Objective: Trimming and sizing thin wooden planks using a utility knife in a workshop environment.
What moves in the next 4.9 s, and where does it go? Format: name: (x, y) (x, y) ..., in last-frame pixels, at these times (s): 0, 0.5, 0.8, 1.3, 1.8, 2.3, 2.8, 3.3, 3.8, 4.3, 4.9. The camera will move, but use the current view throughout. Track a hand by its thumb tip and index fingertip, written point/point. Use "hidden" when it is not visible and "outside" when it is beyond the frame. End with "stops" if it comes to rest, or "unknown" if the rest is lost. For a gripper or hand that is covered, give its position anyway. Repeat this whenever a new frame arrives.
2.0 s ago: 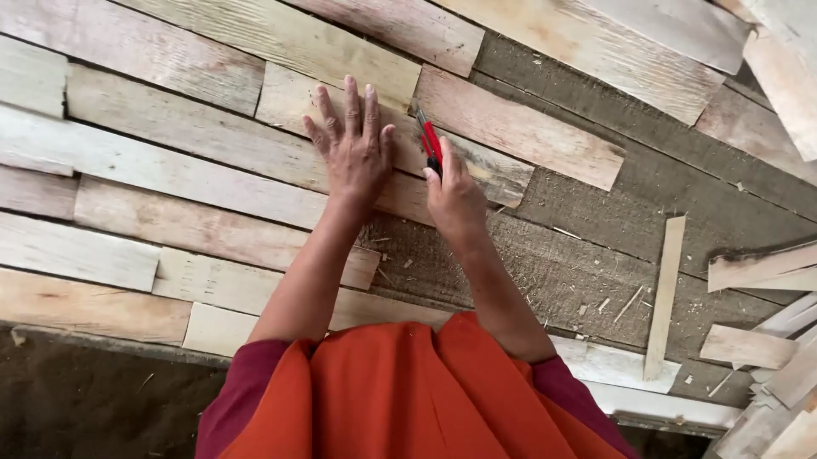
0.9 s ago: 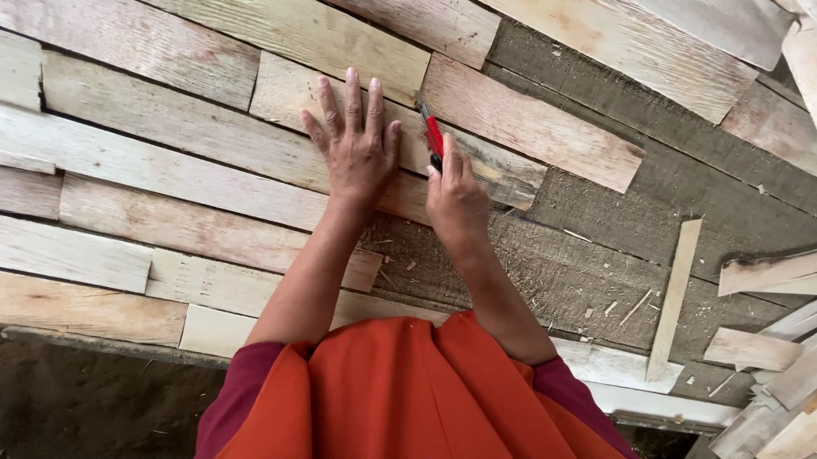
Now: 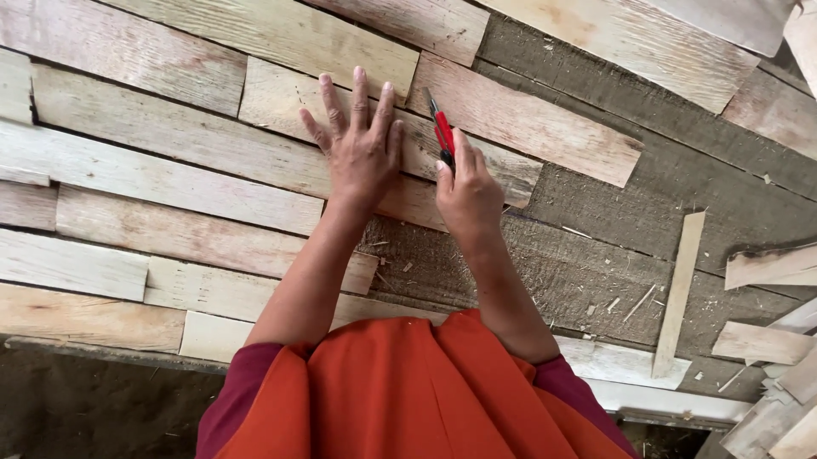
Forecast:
red utility knife: (443, 129) (444, 129) (444, 129) (444, 134) (452, 138) (445, 135) (450, 136) (446, 137) (455, 131) (456, 144) (464, 200)
left hand: (404, 120)/(386, 80) (403, 121)/(384, 79) (404, 122)/(384, 81) (404, 122)/(383, 80) (402, 123)/(384, 81) (402, 122)/(382, 80) (405, 122)/(385, 79) (401, 121)/(382, 78) (398, 117)/(376, 75) (397, 113)/(374, 71) (432, 205)/(439, 199)
right hand: (449, 164)/(463, 129) (455, 164)/(466, 126) (459, 166)/(466, 126) (456, 167)/(463, 128) (451, 167)/(460, 133) (448, 167)/(459, 132) (458, 170)/(470, 135) (450, 167)/(460, 130) (450, 160)/(468, 122) (447, 173)/(465, 145) (457, 220)/(473, 208)

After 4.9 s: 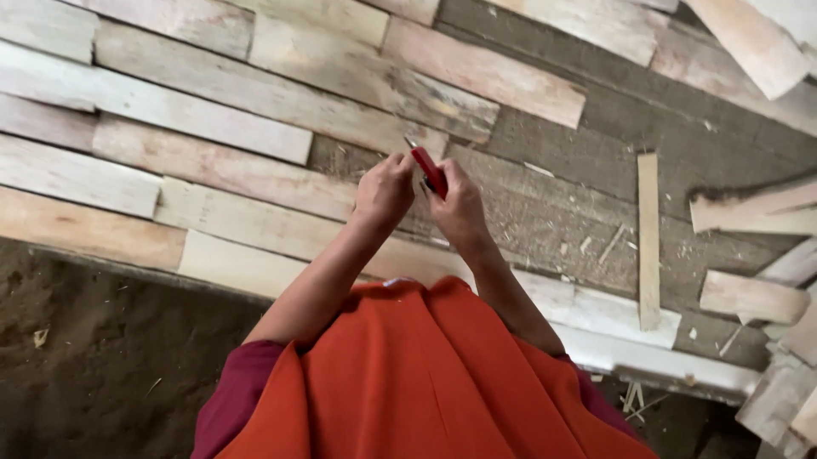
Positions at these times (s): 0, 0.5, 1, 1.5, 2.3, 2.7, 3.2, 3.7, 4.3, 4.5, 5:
red utility knife: (425, 166) (510, 256) (603, 287) (623, 294) (755, 322) (787, 341) (730, 333) (642, 326) (688, 338) (721, 349) (787, 384)
narrow tan wood strip: (648, 241) (648, 241) (638, 246) (660, 260) (672, 311) (672, 311) (672, 311) (571, 250) (525, 203) stops
pink plank with bark edge: (763, 204) (763, 204) (763, 204) (763, 204) (762, 267) (764, 315) (671, 290) (692, 303) (674, 267) (652, 246) (608, 238)
left hand: (403, 177)/(408, 171) (490, 258)/(482, 261) (575, 325)/(570, 316) (592, 326)/(587, 316) (683, 284)/(677, 280) (731, 368)/(706, 329) (661, 333)/(666, 320) (589, 290)/(574, 259) (629, 290)/(651, 255) (681, 330)/(693, 315) (727, 401)/(743, 385)
right hand: (420, 185)/(434, 174) (505, 271)/(520, 264) (598, 307)/(621, 305) (614, 315)/(635, 308) (725, 320)/(715, 321) (755, 354)/(758, 344) (728, 353)/(741, 345) (639, 340)/(652, 333) (670, 342)/(695, 345) (707, 355)/(728, 361) (774, 400)/(801, 405)

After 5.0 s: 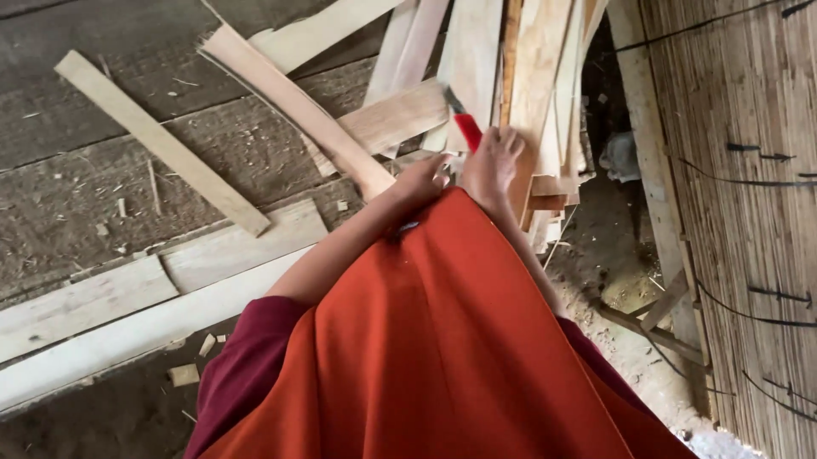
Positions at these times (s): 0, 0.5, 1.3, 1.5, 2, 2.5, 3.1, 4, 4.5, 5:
red utility knife: (467, 129) (499, 108) (518, 109) (496, 112) (506, 99) (456, 148) (223, 145) (183, 145) (127, 199) (117, 198)
plank with dark stain: hidden hidden hidden hidden (488, 85) (412, 79) (15, 253) outside outside outside
pale beige plank: (477, 54) (475, 68) (436, 107) (408, 114) (405, 107) (376, 116) stops
bunch of cream planks: (541, 89) (552, 83) (557, 89) (535, 62) stops
left hand: (446, 182)/(451, 156) (483, 166)/(455, 126) (424, 147)/(415, 116) (398, 148)/(390, 118) (406, 159)/(407, 138) (407, 129)/(389, 98) (121, 219)/(129, 218) (66, 225)/(84, 231) (98, 209)/(74, 180) (110, 202)/(76, 170)
right hand: (470, 151)/(488, 138) (485, 122)/(493, 118) (504, 121)/(515, 117) (490, 132)/(503, 121) (491, 117)/(496, 112) (435, 135)/(436, 139) (205, 180)/(212, 172) (185, 159)/(191, 151) (133, 216)/(119, 171) (124, 218)/(116, 173)

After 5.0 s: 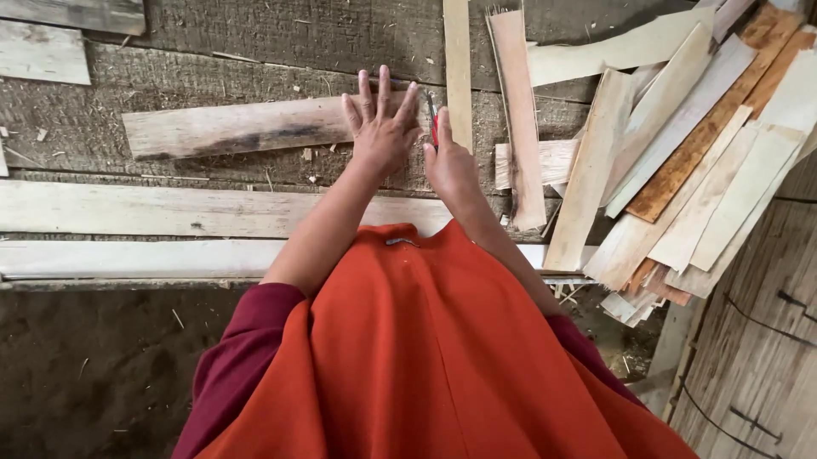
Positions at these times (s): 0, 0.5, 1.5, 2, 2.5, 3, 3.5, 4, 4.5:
red utility knife: (434, 126) (433, 129) (437, 140) (458, 137) (441, 132) (466, 142) (474, 108) (493, 96) (379, 60)
plank with dark stain: (277, 126) (275, 127) (289, 126) (285, 124) (280, 124) (283, 129) (307, 118) (304, 65) outside
left hand: (423, 124)/(412, 82) (422, 122)/(411, 81) (412, 136)/(408, 88) (413, 135)/(410, 88) (411, 133)/(409, 87) (406, 131)/(402, 91) (419, 140)/(411, 136) (359, 103)/(362, 105) (323, 59)/(328, 63)
right hand: (428, 145)/(450, 107) (430, 150)/(448, 111) (433, 161)/(440, 122) (450, 156)/(469, 117) (435, 153)/(456, 112) (459, 161)/(472, 132) (450, 113)/(470, 105) (466, 103)/(484, 96) (369, 100)/(374, 36)

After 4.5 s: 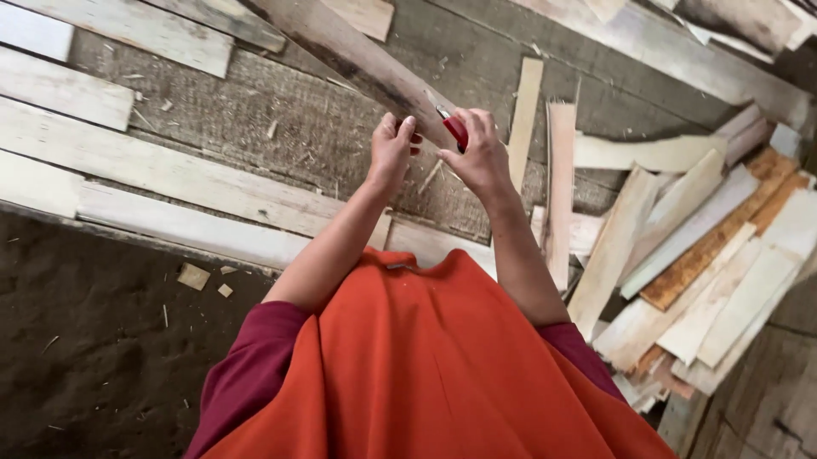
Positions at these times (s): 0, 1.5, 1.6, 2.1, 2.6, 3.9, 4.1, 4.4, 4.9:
red utility knife: (454, 129) outside outside (478, 13) (476, 4) outside outside outside outside
plank with dark stain: (351, 54) outside outside outside outside outside outside outside outside
left hand: (410, 118)/(412, 123) outside outside outside outside outside stops
right hand: (438, 156)/(456, 111) outside outside (455, 21)/(480, 8) (447, 14)/(466, 3) (462, 13)/outside (463, 13)/outside (463, 14)/outside (448, 3)/outside

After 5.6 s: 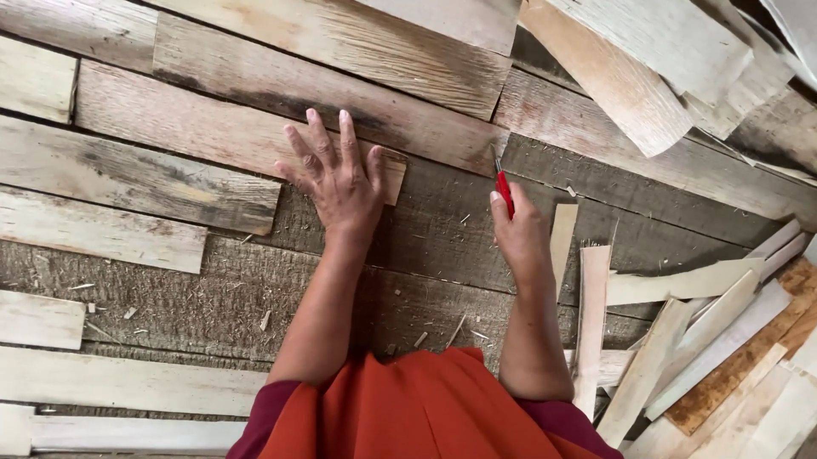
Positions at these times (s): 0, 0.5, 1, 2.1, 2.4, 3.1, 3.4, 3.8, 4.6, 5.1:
red utility knife: (503, 190) (511, 182) (386, 127) (382, 129) (446, 172) (494, 185) (518, 167) (517, 161) (512, 173) (503, 173)
right hand: (493, 196)/(494, 191) (499, 191)/(505, 181) (385, 143)/(383, 110) (382, 146)/(378, 113) (441, 184)/(446, 149) (488, 190)/(498, 166) (509, 175)/(520, 155) (510, 170)/(521, 148) (505, 181)/(514, 160) (499, 184)/(502, 165)

